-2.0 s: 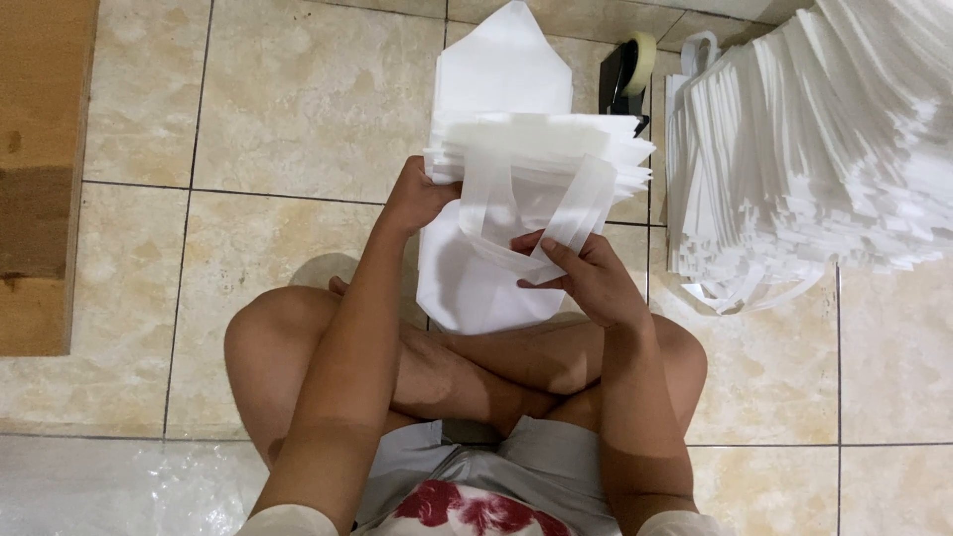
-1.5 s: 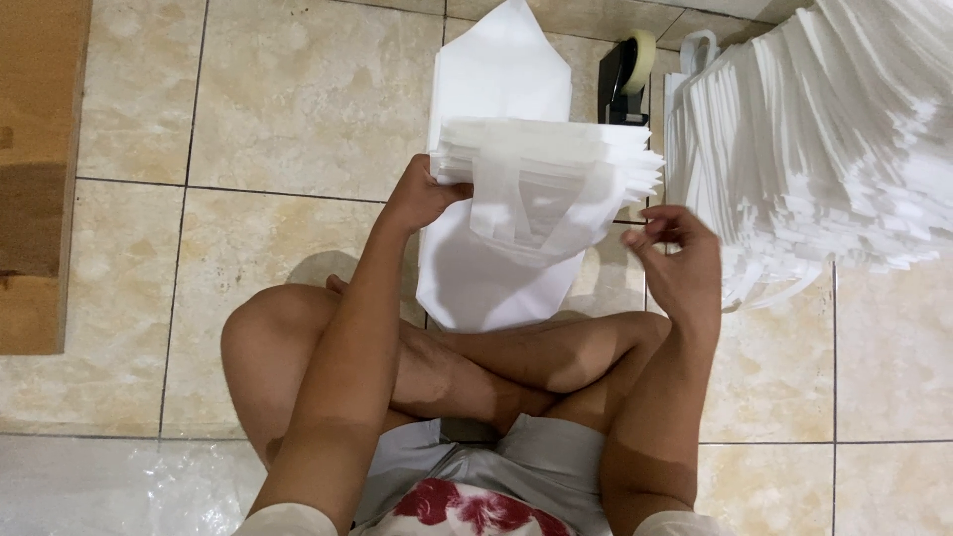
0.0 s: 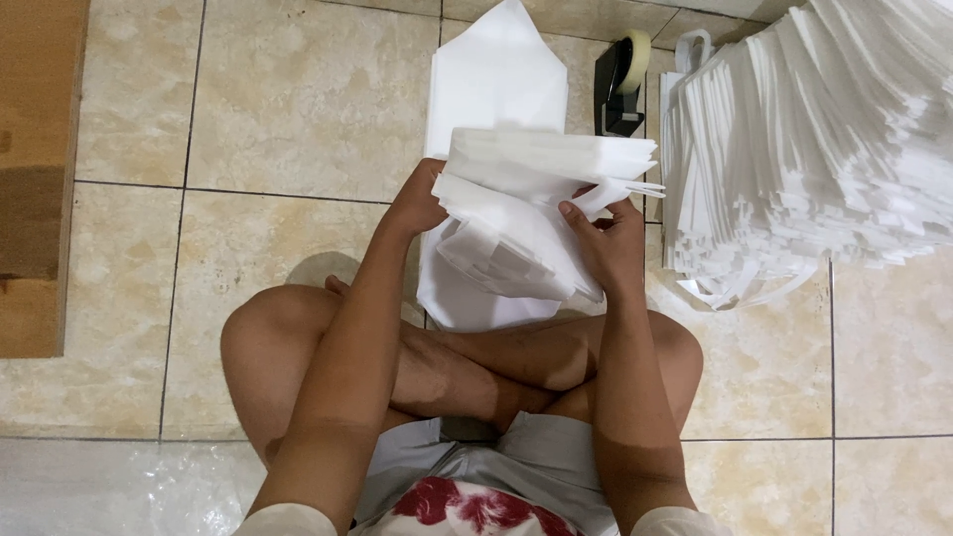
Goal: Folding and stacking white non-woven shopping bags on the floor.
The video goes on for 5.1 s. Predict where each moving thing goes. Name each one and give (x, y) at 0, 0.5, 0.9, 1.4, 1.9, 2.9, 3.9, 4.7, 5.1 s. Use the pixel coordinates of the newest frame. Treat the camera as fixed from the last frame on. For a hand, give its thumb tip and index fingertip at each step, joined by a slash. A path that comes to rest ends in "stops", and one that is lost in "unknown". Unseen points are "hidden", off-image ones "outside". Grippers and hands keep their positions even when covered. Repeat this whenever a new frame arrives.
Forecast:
bundle of white non-woven bags: (529, 205) (529, 206) (525, 197) (515, 185) (519, 191) (518, 204) (518, 208) (525, 209) (516, 189)
left hand: (485, 196)/(485, 185) (483, 193)/(486, 184) (478, 187)/(482, 170) (462, 177)/(464, 161) (470, 179)/(472, 161) (476, 198)/(474, 185) (478, 198)/(478, 187) (484, 190)/(485, 173) (471, 182)/(473, 159)
right hand: (562, 205)/(578, 193) (609, 202)/(601, 193) (615, 224)/(600, 187) (520, 251)/(517, 253) (551, 215)/(664, 171) (551, 213)/(580, 177) (561, 190)/(588, 179) (633, 200)/(620, 181) (570, 227)/(588, 184)

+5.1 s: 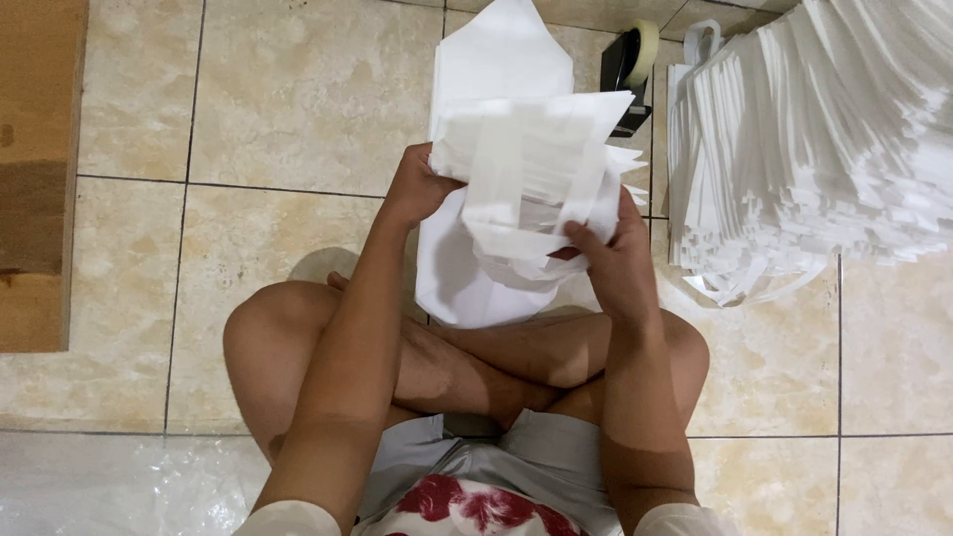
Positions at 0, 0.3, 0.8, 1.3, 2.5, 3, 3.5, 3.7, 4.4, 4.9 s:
bundle of white non-woven bags: (521, 186) (522, 186) (534, 206) (531, 221) (543, 218) (528, 201) (554, 211) (561, 207) (564, 204) (567, 212)
left hand: (476, 179)/(477, 156) (477, 180)/(477, 156) (482, 191)/(484, 177) (499, 204)/(505, 189) (489, 196)/(488, 182) (464, 189)/(460, 177) (496, 208)/(501, 172) (496, 199)/(495, 146) (506, 181)/(481, 125) (482, 191)/(469, 158)
right hand: (576, 225)/(595, 181) (559, 226)/(650, 167) (675, 194)/(663, 198) (597, 226)/(623, 177) (678, 224)/(693, 196) (638, 273)/(689, 187) (599, 209)/(678, 135) (606, 202)/(686, 143) (630, 191)/(692, 181) (661, 197)/(726, 206)

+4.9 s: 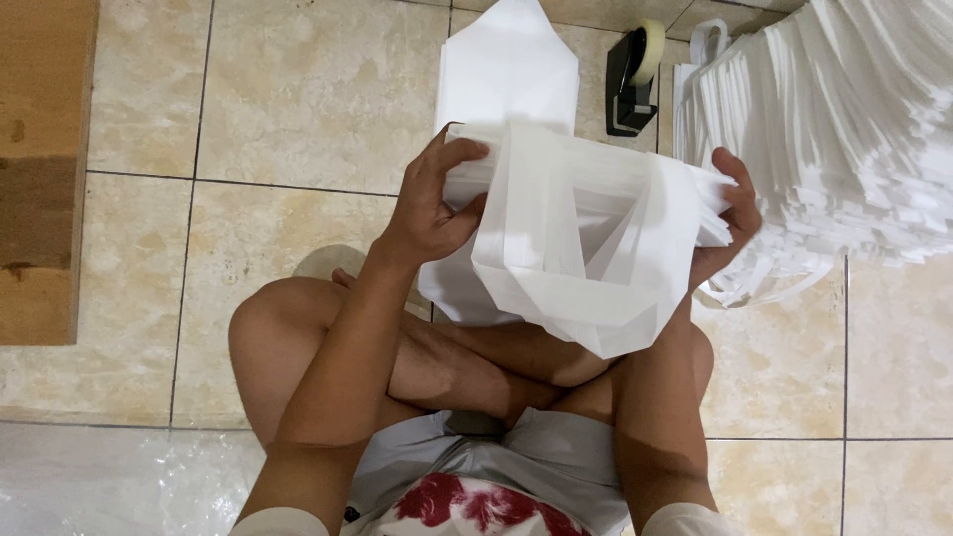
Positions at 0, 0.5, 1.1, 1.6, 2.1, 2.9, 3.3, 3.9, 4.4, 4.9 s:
bundle of white non-woven bags: (573, 208) (567, 209) (567, 217) (564, 219) (563, 219) (562, 224) (564, 224) (560, 224) (560, 222) (549, 213)
left hand: (488, 187)/(476, 154) (494, 183)/(476, 153) (483, 177)/(466, 138) (487, 178)/(483, 152) (483, 177)/(476, 161) (472, 176)/(468, 167) (469, 176)/(458, 175) (479, 178)/(455, 149) (480, 212)/(472, 133) (490, 215)/(445, 224)
right hand: (668, 194)/(733, 203) (649, 193)/(693, 207) (653, 202)/(700, 208) (652, 215)/(693, 216) (641, 221)/(688, 219) (646, 245)/(700, 232) (690, 215)/(710, 218) (658, 208)/(681, 221) (660, 213)/(689, 215) (770, 223)/(778, 187)

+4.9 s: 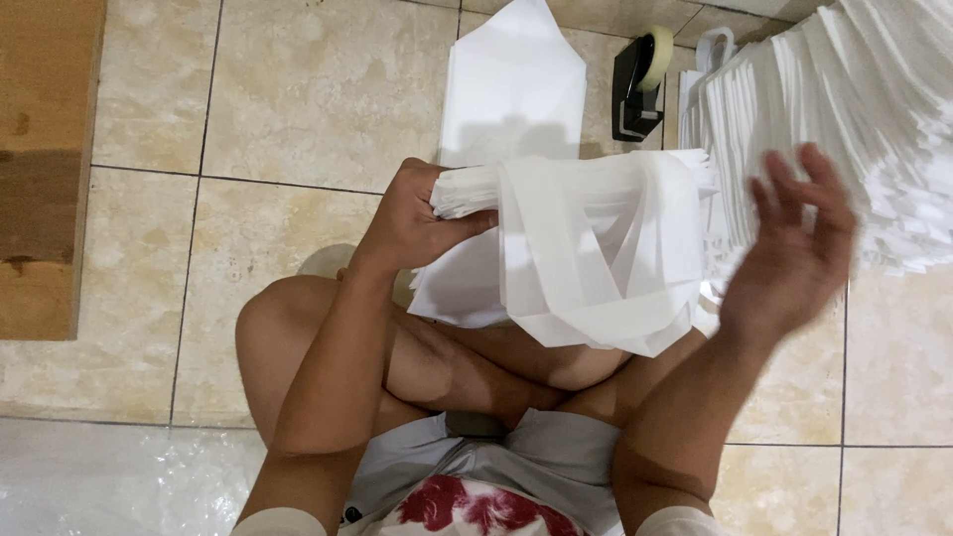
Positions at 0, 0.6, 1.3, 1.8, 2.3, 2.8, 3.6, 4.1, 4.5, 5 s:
bundle of white non-woven bags: (563, 216) (595, 170) (537, 164) (533, 188) (558, 220) (555, 212) (567, 209) (561, 205) (423, 116) (454, 137)
left hand: (503, 217)/(459, 225) (558, 244)/(555, 184) (582, 257)/(578, 172) (590, 262)/(592, 198) (459, 195)/(464, 131) (479, 228)/(479, 159) (488, 233)/(498, 172) (482, 226)/(493, 169) (352, 159)/(302, 79) (385, 129)/(353, 93)
right hand: (785, 230)/(793, 195) (609, 230)/(635, 183) (591, 238)/(607, 199) (596, 261)/(610, 223) (620, 273)/(635, 219) (628, 255)/(642, 200) (611, 244)/(634, 189) (614, 228)/(645, 183) (537, 245)/(547, 209) (552, 234)/(555, 211)

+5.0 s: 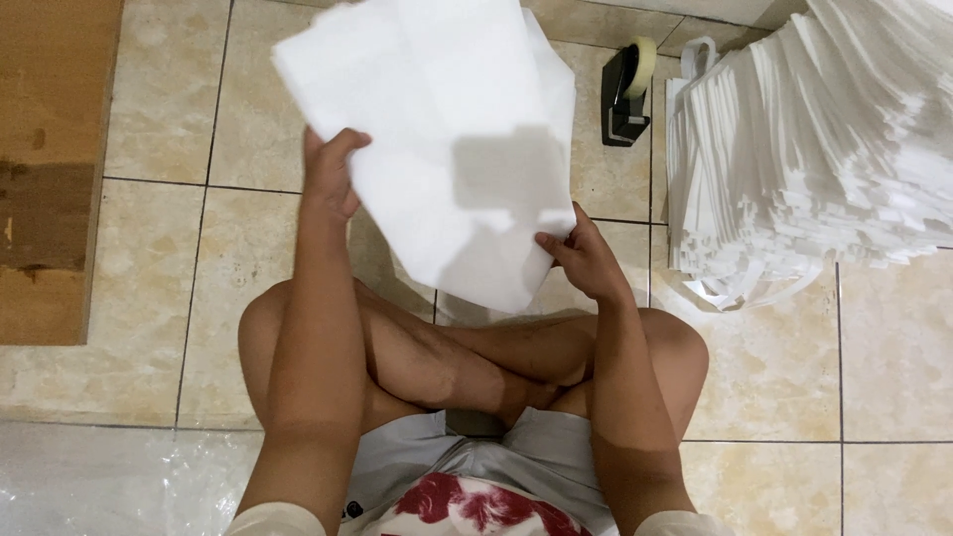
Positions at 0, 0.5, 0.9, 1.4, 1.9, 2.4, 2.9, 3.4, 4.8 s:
bundle of white non-woven bags: (444, 141) (504, 160) (517, 159) (522, 137) (573, 148) (589, 161) (580, 160) (558, 131) (506, 160)
left hand: (377, 134)/(347, 102) (454, 112)/(439, 102) (473, 114)/(462, 103) (469, 107)/(467, 78) (531, 126)/(542, 72) (545, 137)/(569, 102) (538, 146)/(557, 101) (499, 113)/(509, 47) (458, 115)/(452, 89)
right hand: (540, 232)/(543, 210) (556, 239)/(562, 229) (559, 229)/(567, 223) (567, 237)/(589, 214) (625, 118)/(692, 5) (632, 142)/(622, 108) (621, 142)/(598, 130) (708, 30)/outside (563, 218)/(555, 217)

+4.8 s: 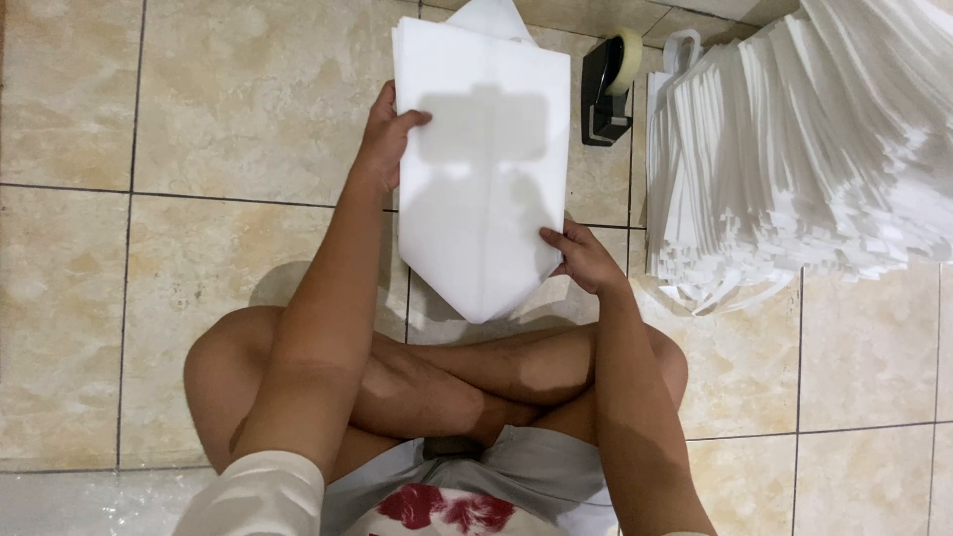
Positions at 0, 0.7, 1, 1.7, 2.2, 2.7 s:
bundle of white non-woven bags: (482, 167) (489, 142) (487, 138) (486, 126) stops
left hand: (428, 117)/(421, 85) (444, 84)/(415, 52) (428, 87)/(396, 68) (439, 157)/(405, 122) (436, 159)/(401, 130) (433, 159)/(417, 153)
right hand: (544, 230)/(534, 227) (545, 189)/(539, 186) (541, 181)/(534, 178) (537, 174)/(542, 167) (536, 175)/(553, 170) (527, 187)/(537, 183)

